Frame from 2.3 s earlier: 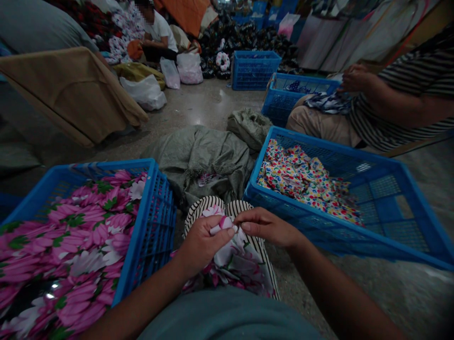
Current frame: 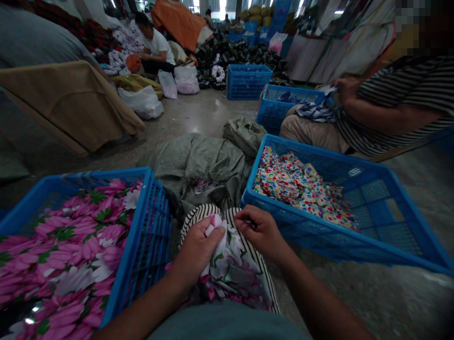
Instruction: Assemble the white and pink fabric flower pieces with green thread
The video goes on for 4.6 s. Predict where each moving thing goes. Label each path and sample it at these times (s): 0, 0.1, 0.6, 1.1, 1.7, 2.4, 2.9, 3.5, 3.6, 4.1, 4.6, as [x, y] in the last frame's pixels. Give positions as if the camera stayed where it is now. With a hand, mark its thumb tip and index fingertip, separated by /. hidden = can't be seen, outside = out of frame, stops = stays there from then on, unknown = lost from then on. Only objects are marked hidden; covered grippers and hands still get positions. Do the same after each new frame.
small metal thread snips: [248, 223] [239, 229] [247, 219] [238, 237] [246, 226] hidden hidden [263, 221] [261, 225] [257, 223] [253, 225]
left hand: [227, 228]/[226, 231] [229, 229]/[227, 234] [228, 230]/[229, 229] [231, 236]/[231, 240] [229, 227]/[227, 229] [235, 235]/[234, 234] [227, 223]/[225, 225] [215, 220]/[214, 220] [215, 224]/[214, 221] [219, 220]/[216, 218] [218, 216]/[216, 218]
right hand: [238, 222]/[237, 225] [233, 231]/[230, 232] [244, 221]/[237, 221] [239, 239]/[233, 242] [237, 230]/[237, 227] [233, 235]/[236, 239] [260, 205]/[247, 214] [256, 212]/[256, 231] [253, 214]/[254, 232] [249, 214]/[248, 234] [244, 215]/[243, 235]

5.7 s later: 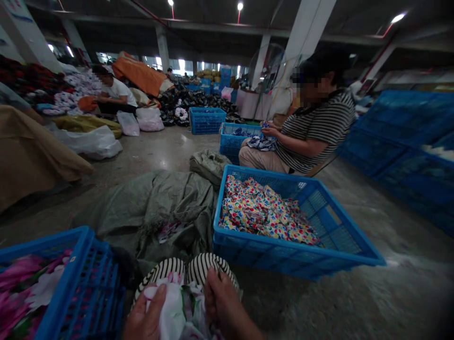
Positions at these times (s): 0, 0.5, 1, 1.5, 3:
white and pink fabric flower piece: [172, 304] [168, 315] [170, 304] [158, 319] [176, 299]
small metal thread snips: [219, 275] [198, 301] [204, 276] [197, 281] [205, 266]
left hand: [173, 282]/[167, 286] [161, 283]/[162, 280] [150, 291]/[151, 288] [164, 298]/[165, 274] [142, 296]/[146, 275]
right hand: [211, 264]/[208, 285] [183, 300]/[191, 300] [184, 291]/[192, 290] [174, 304]/[176, 298] [185, 279]/[192, 272]

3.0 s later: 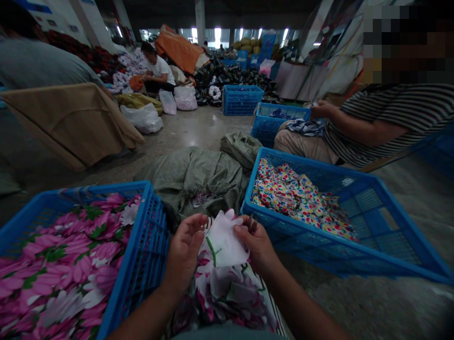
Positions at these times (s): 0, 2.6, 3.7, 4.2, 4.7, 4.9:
white and pink fabric flower piece: [226, 240] [241, 233] hidden hidden hidden hidden
small metal thread snips: [250, 224] [262, 219] hidden hidden [285, 239] [286, 242]
right hand: [235, 228]/[237, 226] [256, 221]/[250, 220] unknown

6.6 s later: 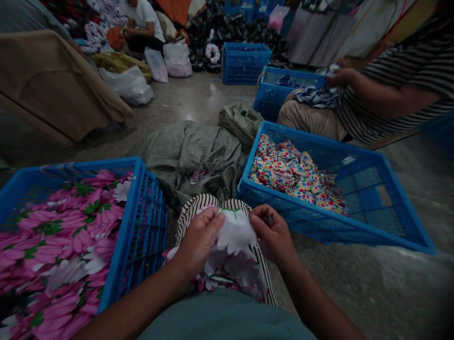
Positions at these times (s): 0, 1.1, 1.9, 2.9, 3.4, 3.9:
white and pink fabric flower piece: [235, 230] [227, 242] [230, 244] [233, 242] [232, 246] [236, 246]
small metal thread snips: [269, 218] [245, 226] [244, 225] [251, 222] [250, 225] hidden
left hand: [227, 215]/[229, 217] [228, 218]/[225, 224] [232, 223]/[235, 224] [231, 223]/[235, 223] [236, 224]/[241, 225] [234, 223]/[239, 226]
right hand: [252, 217]/[255, 222] [242, 233]/[239, 225] [240, 234]/[239, 225] [248, 226]/[246, 220] [242, 231]/[243, 223] [261, 215]/[259, 211]

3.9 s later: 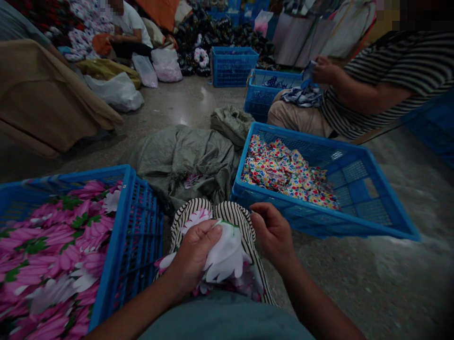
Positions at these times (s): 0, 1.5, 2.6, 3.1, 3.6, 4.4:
white and pink fabric flower piece: [226, 250] [215, 238] [212, 234] [212, 233] [221, 225] [218, 226]
left hand: [223, 227]/[229, 230] [212, 213]/[210, 215] [206, 210]/[208, 212] [205, 211]/[208, 215] [220, 242]/[224, 223] [211, 209]/[208, 212]
right hand: [250, 217]/[248, 213] [230, 219]/[234, 228] [225, 221]/[227, 237] [245, 210]/[234, 220] [227, 214]/[230, 221] [235, 216]/[234, 216]

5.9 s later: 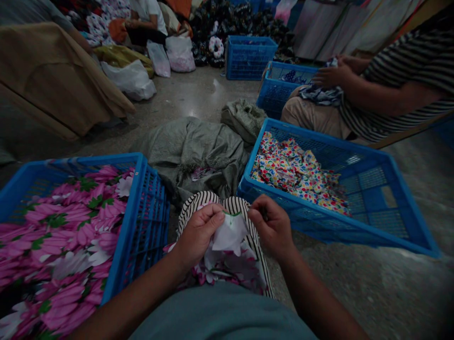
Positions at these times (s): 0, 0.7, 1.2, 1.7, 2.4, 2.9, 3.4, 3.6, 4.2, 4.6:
white and pink fabric flower piece: [229, 233] [228, 239] [231, 242] [232, 223] [229, 218] [230, 221] stops
small metal thread snips: hidden [237, 218] [239, 221] [262, 220] [256, 215] [257, 216] stops
left hand: [226, 215]/[225, 221] [228, 218]/[229, 225] [231, 220]/[232, 227] [217, 208]/[215, 200] [215, 206]/[214, 201] [219, 209]/[223, 200] [224, 211]/[229, 204] [225, 212]/[229, 205] [222, 210]/[217, 205] [221, 211]/[216, 206]
right hand: [250, 210]/[252, 216] [236, 228]/[230, 214] [246, 224]/[237, 214] [267, 212]/[246, 216] [252, 219]/[249, 209] [252, 219]/[247, 211] [255, 222]/[251, 215] [255, 222]/[250, 219] [257, 221]/[256, 214] [256, 221]/[258, 212]

